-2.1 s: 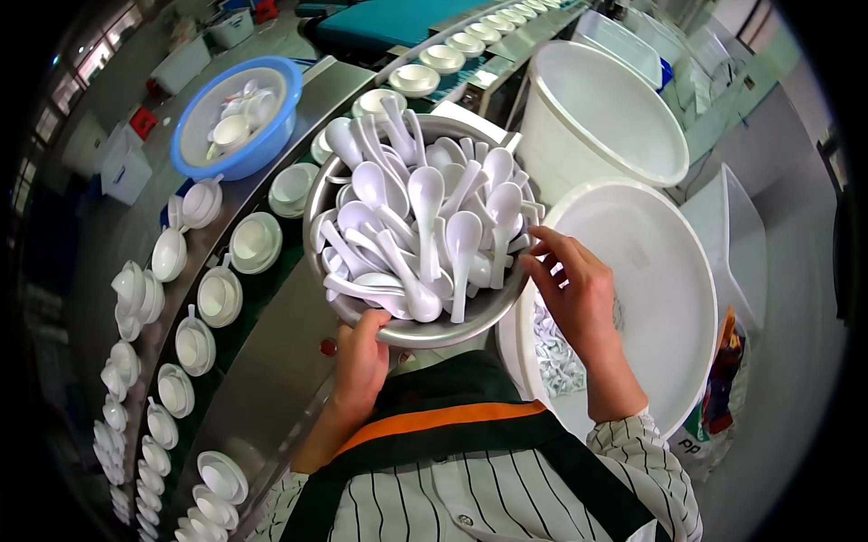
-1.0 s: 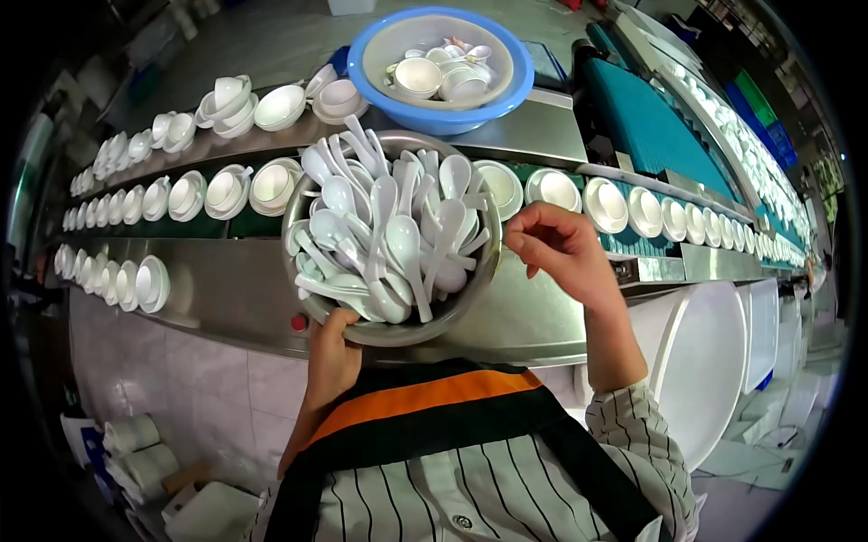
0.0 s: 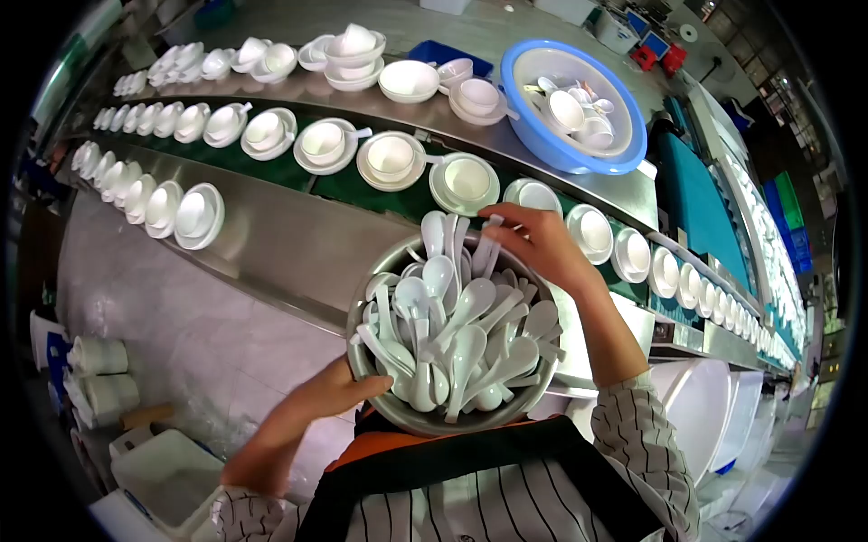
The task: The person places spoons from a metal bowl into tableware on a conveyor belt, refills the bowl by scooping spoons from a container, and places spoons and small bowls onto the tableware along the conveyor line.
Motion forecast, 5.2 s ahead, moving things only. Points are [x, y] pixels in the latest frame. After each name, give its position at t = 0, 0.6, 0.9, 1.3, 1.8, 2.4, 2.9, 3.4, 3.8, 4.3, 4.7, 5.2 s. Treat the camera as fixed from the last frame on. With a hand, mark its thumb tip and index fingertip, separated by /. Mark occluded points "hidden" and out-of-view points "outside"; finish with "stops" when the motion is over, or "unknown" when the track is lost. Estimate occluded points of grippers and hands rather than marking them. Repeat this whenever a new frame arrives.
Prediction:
metal bowl of spoons: [452, 332] [460, 333] [463, 329] [475, 328] [541, 349] [543, 351] [543, 351] [541, 353] [560, 356] stops
white spoon: [484, 248] [535, 263] [514, 159] [483, 179] stops
white spoon: hidden hidden hidden hidden [573, 287] [555, 190] [553, 199] [550, 208] stops
white spoon: hidden hidden hidden hidden [543, 265] [528, 283] [613, 276] [595, 212] [591, 229] stops
white spoon: hidden hidden hidden hidden hidden hidden hidden hidden [638, 290] [683, 268] [646, 247] [640, 250]
left hand: [389, 386]/[395, 350] [469, 226]/[471, 222] [463, 222]/[460, 225] [480, 221]/[475, 229] [563, 246]/[535, 255] [525, 282]/[527, 275] [604, 303]/[608, 276] [573, 293]/[572, 269] [597, 311]/[591, 288] [603, 313]/[596, 296] stops
right hand: [490, 235]/[489, 214] [554, 251]/[560, 238] [543, 162]/[544, 147] [515, 181]/[515, 163] [585, 291]/[590, 273] [576, 190]/[575, 184] [630, 244]/[614, 251] [622, 218]/[620, 213] [630, 269]/[626, 251] [689, 259]/[691, 248] [653, 242]/[653, 234] [637, 241]/[640, 239]

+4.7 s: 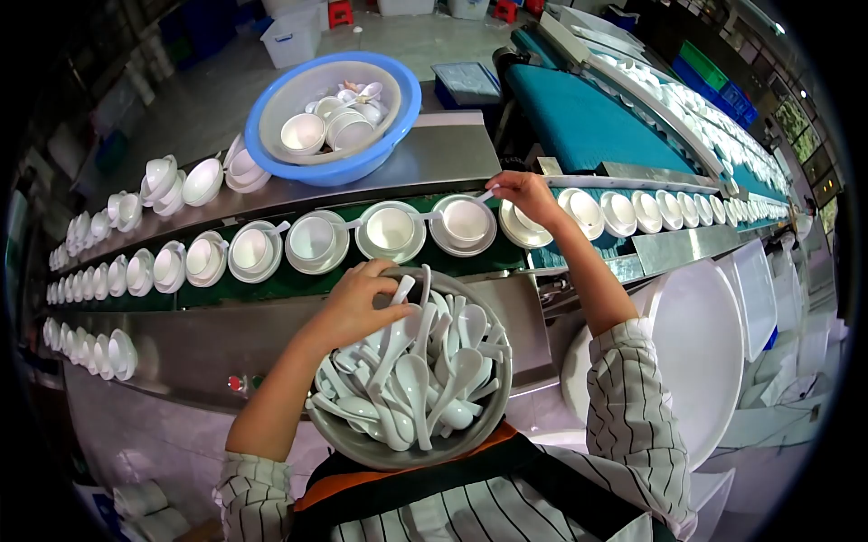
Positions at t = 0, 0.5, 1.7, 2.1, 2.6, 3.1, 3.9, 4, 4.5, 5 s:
metal bowl of spoons: [410, 367] [411, 368] hidden [411, 366] [409, 368] [426, 367] [433, 362] stops
white spoon: hidden hidden hidden hidden [429, 289] [527, 187] [528, 198] stops
right hand: [494, 194]/[491, 185] [476, 203]/[480, 199] [463, 201]/[465, 195] [481, 177]/[485, 174] [433, 282]/[428, 268] [561, 164]/[564, 165] [442, 259]/[437, 251] [438, 224]/[434, 219] [392, 211]/[398, 205] [402, 197]/[404, 192]

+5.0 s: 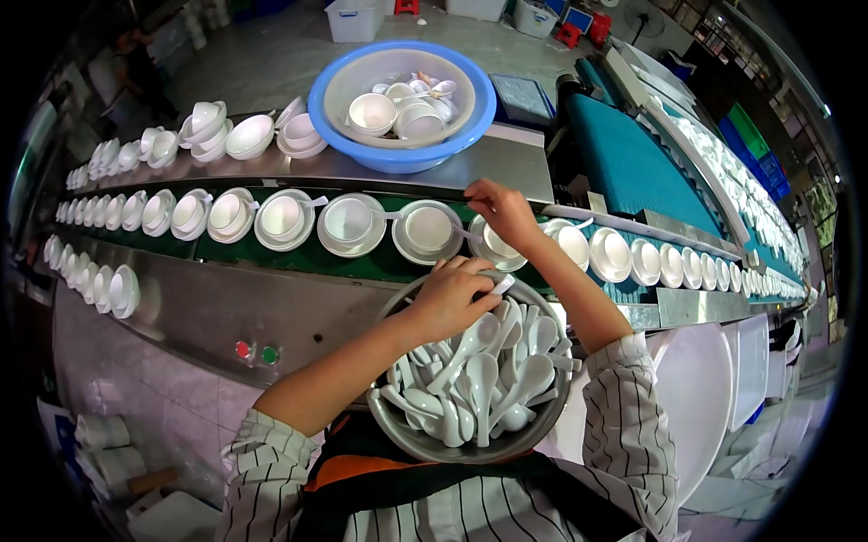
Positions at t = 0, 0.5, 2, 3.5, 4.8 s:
metal bowl of spoons: [471, 367] [467, 367] [464, 367] [455, 351] [455, 351]
white spoon: hidden [504, 329] [411, 203] [411, 203] hidden
white spoon: hidden hidden [500, 217] [191, 208] [191, 208]
white spoon: hidden hidden hidden [361, 200] [230, 214]
left hand: [496, 304]/[489, 298] [492, 318]/[477, 304] [465, 308]/[458, 294] [450, 326]/[448, 312] [349, 181]/[344, 179]
right hand: [471, 203]/[473, 199] [507, 301]/[507, 286] [513, 198]/[513, 192] [368, 200]/[382, 185] [480, 307]/[467, 285]

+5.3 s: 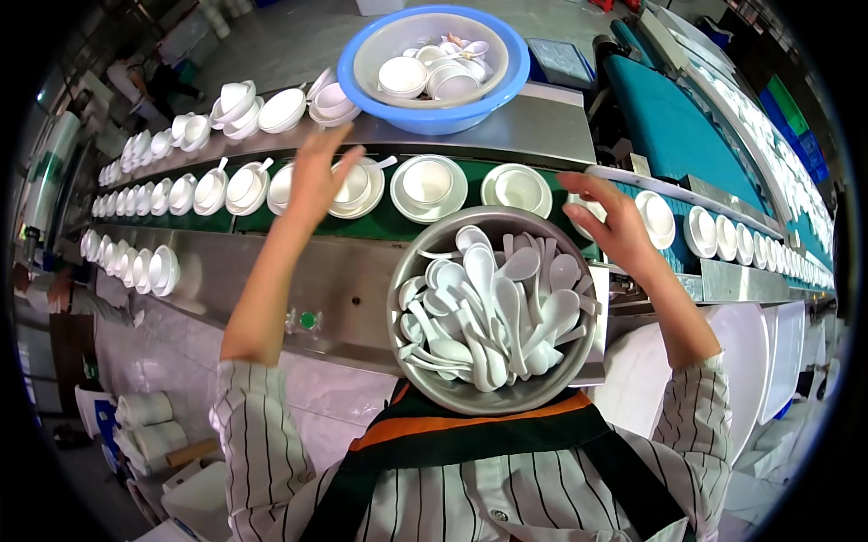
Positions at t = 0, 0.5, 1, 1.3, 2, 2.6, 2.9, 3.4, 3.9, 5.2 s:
metal bowl of spoons: [491, 310] [425, 337] [452, 323] [483, 307] stops
white spoon: hidden [422, 281] [391, 143] [368, 163] [354, 171] [337, 182] [337, 182] [337, 182] hidden hidden
white spoon: hidden hidden hidden [427, 279] [412, 174] [404, 175] [404, 175] [404, 175] [404, 175] hidden
white spoon: hidden hidden hidden hidden [478, 168] [451, 185] [451, 185] [451, 185] [451, 185] hidden
white spoon: hidden hidden hidden hidden hidden hidden [468, 256] [449, 154] [413, 180] [413, 180]
white spoon: hidden hidden hidden hidden hidden hidden [499, 252] [543, 168] [476, 195] [476, 195]
left hand: [359, 153]/[348, 126] [354, 334]/[330, 288] [382, 330]/[363, 326] [415, 293]/[409, 281] [369, 162]/[371, 154] [409, 195]/[407, 186] [443, 272]/[448, 260] [419, 149]/[419, 144] [469, 217]/[481, 205] [505, 204]/[506, 187]
right hand: [567, 208]/[564, 179] [442, 273]/[435, 235] [399, 139]/[391, 130] [369, 159]/[375, 155] [488, 169]/[481, 155] [475, 215]/[473, 210] [508, 276]/[505, 264] [548, 164]/[538, 152] [552, 253]/[545, 235] [572, 270]/[560, 240]

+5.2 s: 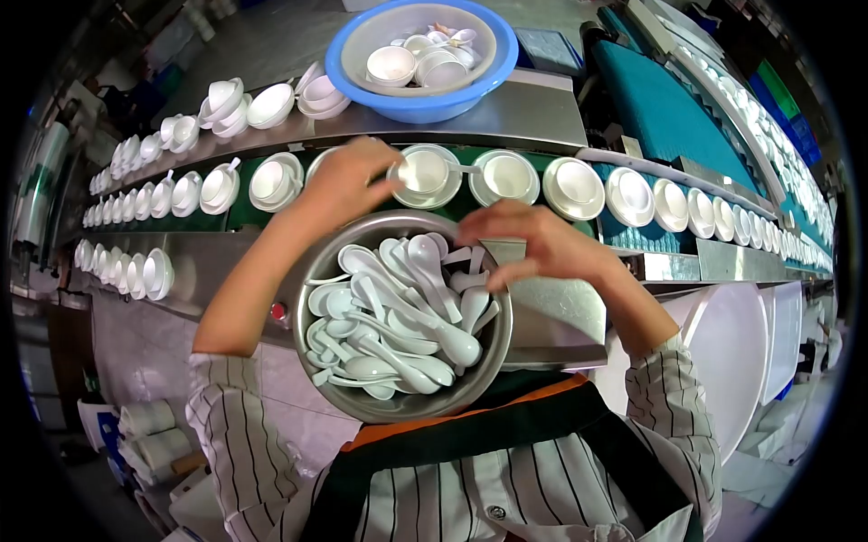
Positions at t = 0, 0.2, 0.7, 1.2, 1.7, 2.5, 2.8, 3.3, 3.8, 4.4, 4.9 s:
white spoon: hidden [460, 256] [431, 157] [353, 161] [245, 177] [245, 177] [245, 177] [245, 177] hidden hidden hidden
white spoon: hidden [429, 250] [362, 167] [378, 158] [402, 170] [243, 185] [243, 185] [243, 185] [243, 185] hidden hidden
white spoon: hidden hidden hidden hidden hidden [367, 148] [364, 152] [288, 169] stops
white spoon: hidden hidden hidden [460, 252] [463, 252] [520, 155] [419, 157] [386, 165] stops
white spoon: hidden hidden hidden hidden hidden hidden hidden [416, 245] [397, 130] [378, 156] [378, 156]
white spoon: hidden hidden hidden hidden hidden hidden hidden [498, 273] [506, 135] [460, 165] [460, 165]
left hand: [397, 187]/[399, 163] [423, 294]/[438, 279] [364, 156]/[362, 160] [385, 148]/[385, 153] [422, 160]/[411, 140] [347, 146]/[351, 138] [347, 153]/[349, 147] [429, 299]/[433, 281] [403, 136]/[396, 127] [435, 234]/[429, 213] [395, 195]/[397, 190]
right hand: [489, 279]/[471, 233] [489, 295]/[481, 278] [446, 147]/[451, 144] [474, 250]/[464, 229] [484, 257]/[484, 236] [519, 123]/[504, 120] [415, 148]/[417, 139] [521, 274]/[505, 258] [554, 131]/[550, 124] [508, 268]/[494, 239] [504, 275]/[498, 249]

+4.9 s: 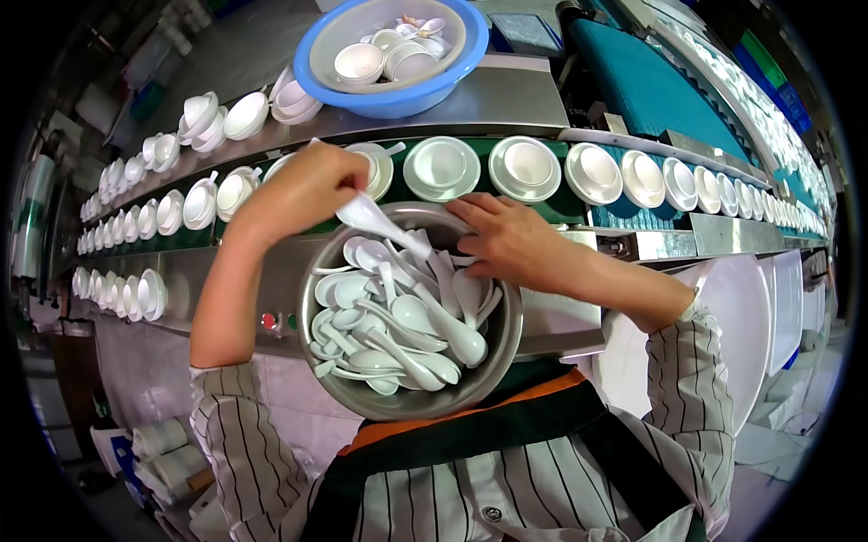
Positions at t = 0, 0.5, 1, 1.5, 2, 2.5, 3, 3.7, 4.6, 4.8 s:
white spoon: [378, 222] [394, 140] [359, 160] [359, 160] [359, 160] [359, 160] [359, 160] hidden hidden hidden
white spoon: [461, 260] [497, 118] [444, 163] [444, 163] [444, 163] [444, 163] [444, 163] [444, 163] hidden hidden
white spoon: hidden hidden hidden [384, 250] [377, 140] [375, 152] [195, 188] stops
white spoon: hidden hidden hidden [449, 270] [491, 152] [236, 191] stops
white spoon: hidden hidden hidden hidden hidden [402, 263] [469, 114] [282, 179] stops
white spoon: hidden hidden hidden hidden hidden hidden hidden [392, 260] [379, 150] [379, 150]
white spoon: hidden hidden hidden hidden hidden hidden hidden [378, 264] [378, 162] [375, 125]
white spoon: hidden hidden hidden hidden hidden hidden hidden hidden [395, 263] [398, 241]
left hand: [352, 194]/[354, 189] [365, 134]/[365, 132] [389, 229]/[398, 207] [370, 264]/[380, 252] [358, 143]/[358, 140] [354, 151]/[355, 146] [384, 273]/[388, 259] [375, 272]/[361, 260] [378, 155]/[381, 151] [374, 127]/[370, 118]
right hand: [477, 267]/[467, 241] [533, 114]/[529, 107] [458, 229]/[455, 208] [464, 277]/[449, 244] [497, 144]/[489, 133] [431, 258]/[422, 246] [484, 107]/[481, 105] [413, 270]/[407, 246] [422, 263]/[417, 254] [427, 247]/[427, 241]

